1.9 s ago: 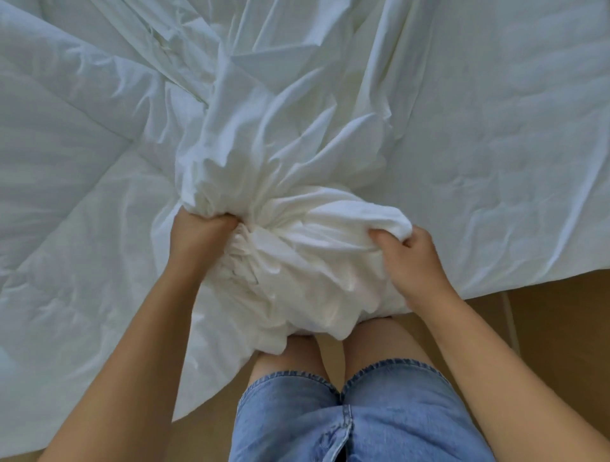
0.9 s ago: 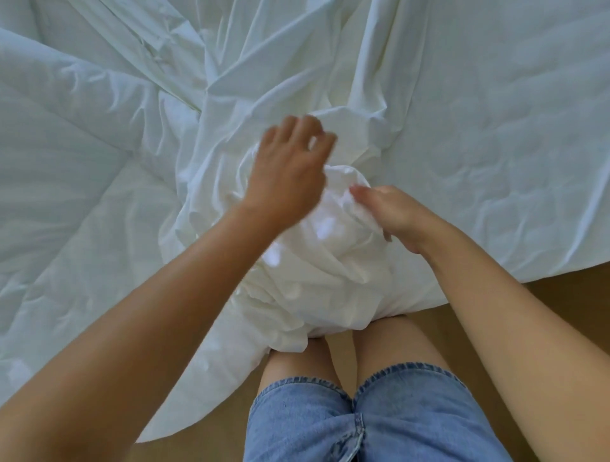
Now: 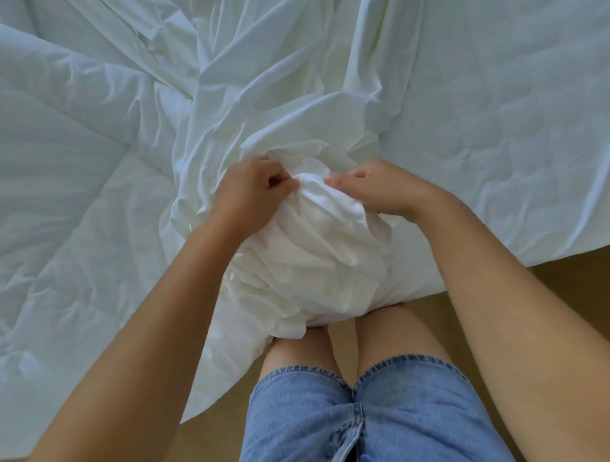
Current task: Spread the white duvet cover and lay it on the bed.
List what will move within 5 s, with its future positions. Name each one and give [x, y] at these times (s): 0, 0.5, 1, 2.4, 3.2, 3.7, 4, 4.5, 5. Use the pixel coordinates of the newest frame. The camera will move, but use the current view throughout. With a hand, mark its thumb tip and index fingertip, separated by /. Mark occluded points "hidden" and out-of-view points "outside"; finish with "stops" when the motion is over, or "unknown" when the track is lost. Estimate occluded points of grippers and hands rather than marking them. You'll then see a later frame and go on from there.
white duvet cover: [291, 143] [295, 146] [295, 140] [305, 133] [382, 103] [491, 105] [504, 120] [509, 130] [506, 126]
white quilted duvet: [86, 210] [86, 210] [86, 210] [86, 210] outside outside outside outside [572, 160]
left hand: [294, 175]/[285, 187] [324, 226]/[301, 220] [266, 224]/[261, 228] [313, 213]/[289, 200] outside outside outside/[584, 137] outside outside
right hand: [321, 180]/[356, 200] [313, 179]/[321, 186] [304, 174]/[322, 181] [305, 163]/[337, 178] outside outside outside outside outside

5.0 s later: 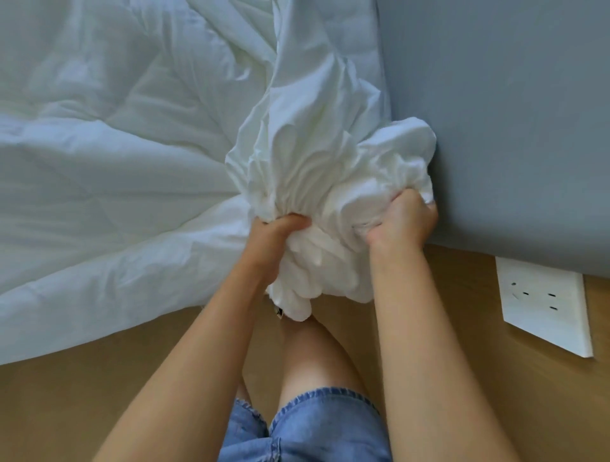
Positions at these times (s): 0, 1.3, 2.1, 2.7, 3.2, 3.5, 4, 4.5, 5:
white duvet cover: [319, 162] [263, 174] [251, 158] [224, 170] [204, 161] stops
white quilted duvet: [119, 176] outside outside outside outside stops
left hand: [310, 223]/[301, 201] [19, 269]/[19, 257] outside outside outside outside outside outside outside
right hand: [392, 202]/[402, 172] [251, 215]/[253, 206] [106, 226]/[115, 221] [102, 245]/[124, 249] outside outside outside outside outside

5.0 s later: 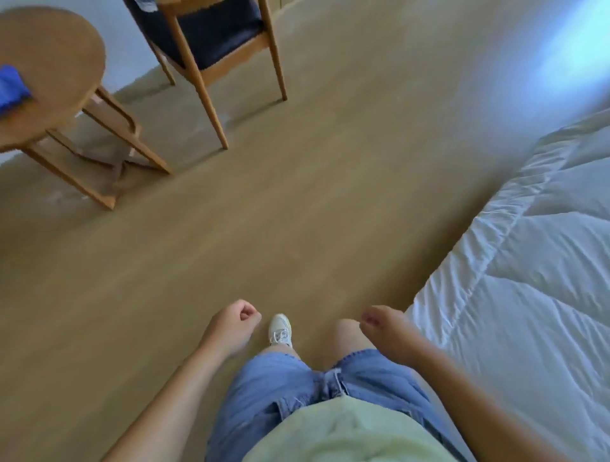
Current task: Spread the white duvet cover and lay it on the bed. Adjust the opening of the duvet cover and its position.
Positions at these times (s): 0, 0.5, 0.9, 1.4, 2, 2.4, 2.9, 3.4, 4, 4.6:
white quilted duvet: [534, 295] [534, 295] [534, 295] [534, 295] [534, 295] [534, 295] [534, 295] [534, 295] outside outside
left hand: [257, 316]/[256, 321] [393, 126]/[388, 129] [491, 34]/[489, 35] outside outside outside outside outside outside outside
right hand: [363, 320]/[364, 327] [468, 136]/[465, 138] [565, 53]/[555, 62] outside outside outside outside outside outside outside

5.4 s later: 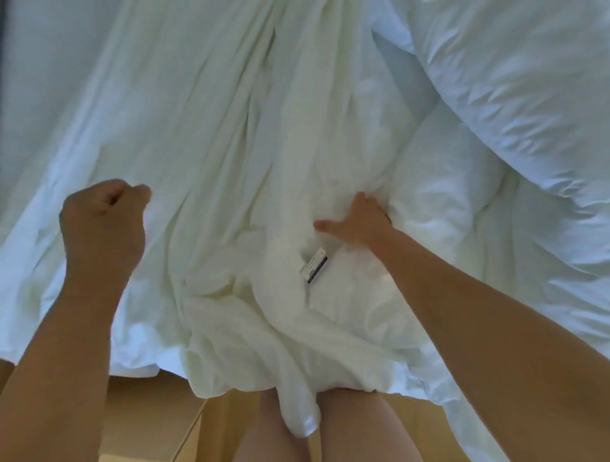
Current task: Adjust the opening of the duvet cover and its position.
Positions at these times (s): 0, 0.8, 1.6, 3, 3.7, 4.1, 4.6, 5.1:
white duvet cover: [238, 191] [238, 201] [184, 154] outside [234, 37] [220, 66] [226, 87] [237, 94]
white quilted duvet: [515, 200] [514, 220] outside stops
left hand: [154, 188]/[132, 221] [219, 208]/[233, 234] [267, 146]/[262, 165] outside [373, 43]/[376, 77] [355, 114]/[362, 183] [425, 36]/[434, 49] [358, 119]/[363, 158]
right hand: [314, 222]/[360, 190] [357, 250]/[365, 237] [241, 261]/[243, 242] outside [312, 148]/[296, 110] [359, 108]/[332, 143] [345, 155]/[330, 148] [358, 133]/[338, 149]

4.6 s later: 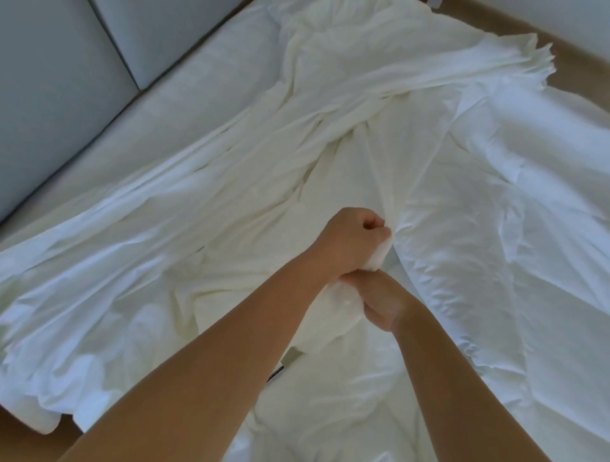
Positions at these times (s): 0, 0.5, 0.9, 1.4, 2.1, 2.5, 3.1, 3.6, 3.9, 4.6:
white duvet cover: [262, 200] [266, 207] [262, 211] [268, 215] [267, 225] [263, 224] [268, 238] [272, 243] [278, 239] [287, 246]
left hand: [386, 224]/[389, 233] [341, 251]/[338, 277] [376, 233]/[375, 243] [346, 258]/[347, 271] [328, 278]/[323, 317] [361, 250]/[356, 269] [404, 271]/[402, 275] [335, 280]/[334, 297] [332, 294]/[331, 301] [341, 286]/[309, 288]
right hand: [326, 271]/[317, 264] [336, 262]/[322, 266] [333, 276]/[322, 259] [359, 258]/[329, 264] [352, 275]/[325, 279] [331, 308]/[320, 290] [349, 331]/[331, 308] [347, 307]/[321, 293] [341, 313]/[324, 299] [342, 314]/[324, 304]

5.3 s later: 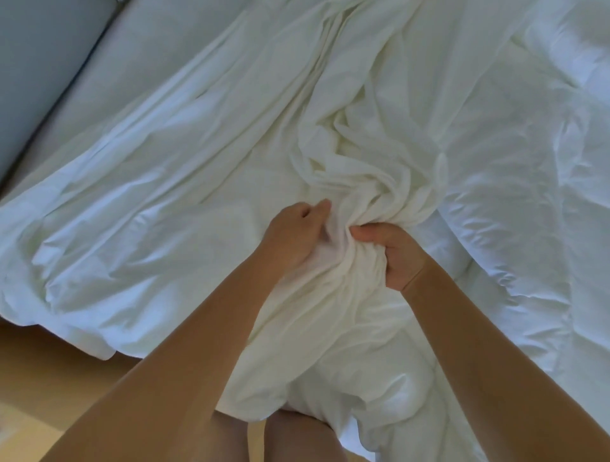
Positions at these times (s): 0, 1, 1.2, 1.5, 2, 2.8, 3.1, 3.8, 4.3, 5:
white duvet cover: [276, 176] [250, 184] [240, 184] [224, 176] [217, 171] [206, 146] [203, 157] [208, 146] [234, 170] [245, 182]
left hand: [328, 198]/[323, 226] [306, 207]/[304, 206] [292, 212]/[279, 240] [300, 162]/[271, 182] [253, 159]/[252, 185] [316, 110]/[318, 120] [251, 134]/[255, 150] [318, 139]/[316, 138] [272, 198]/[269, 236] [257, 144]/[261, 166]
right hand: [342, 232]/[326, 222] [320, 241]/[302, 225] [303, 236]/[284, 225] [287, 257]/[271, 247] [280, 227]/[260, 212] [248, 204]/[237, 195] [263, 216]/[252, 203] [258, 216]/[247, 196] [270, 226]/[253, 211] [263, 230]/[248, 209]

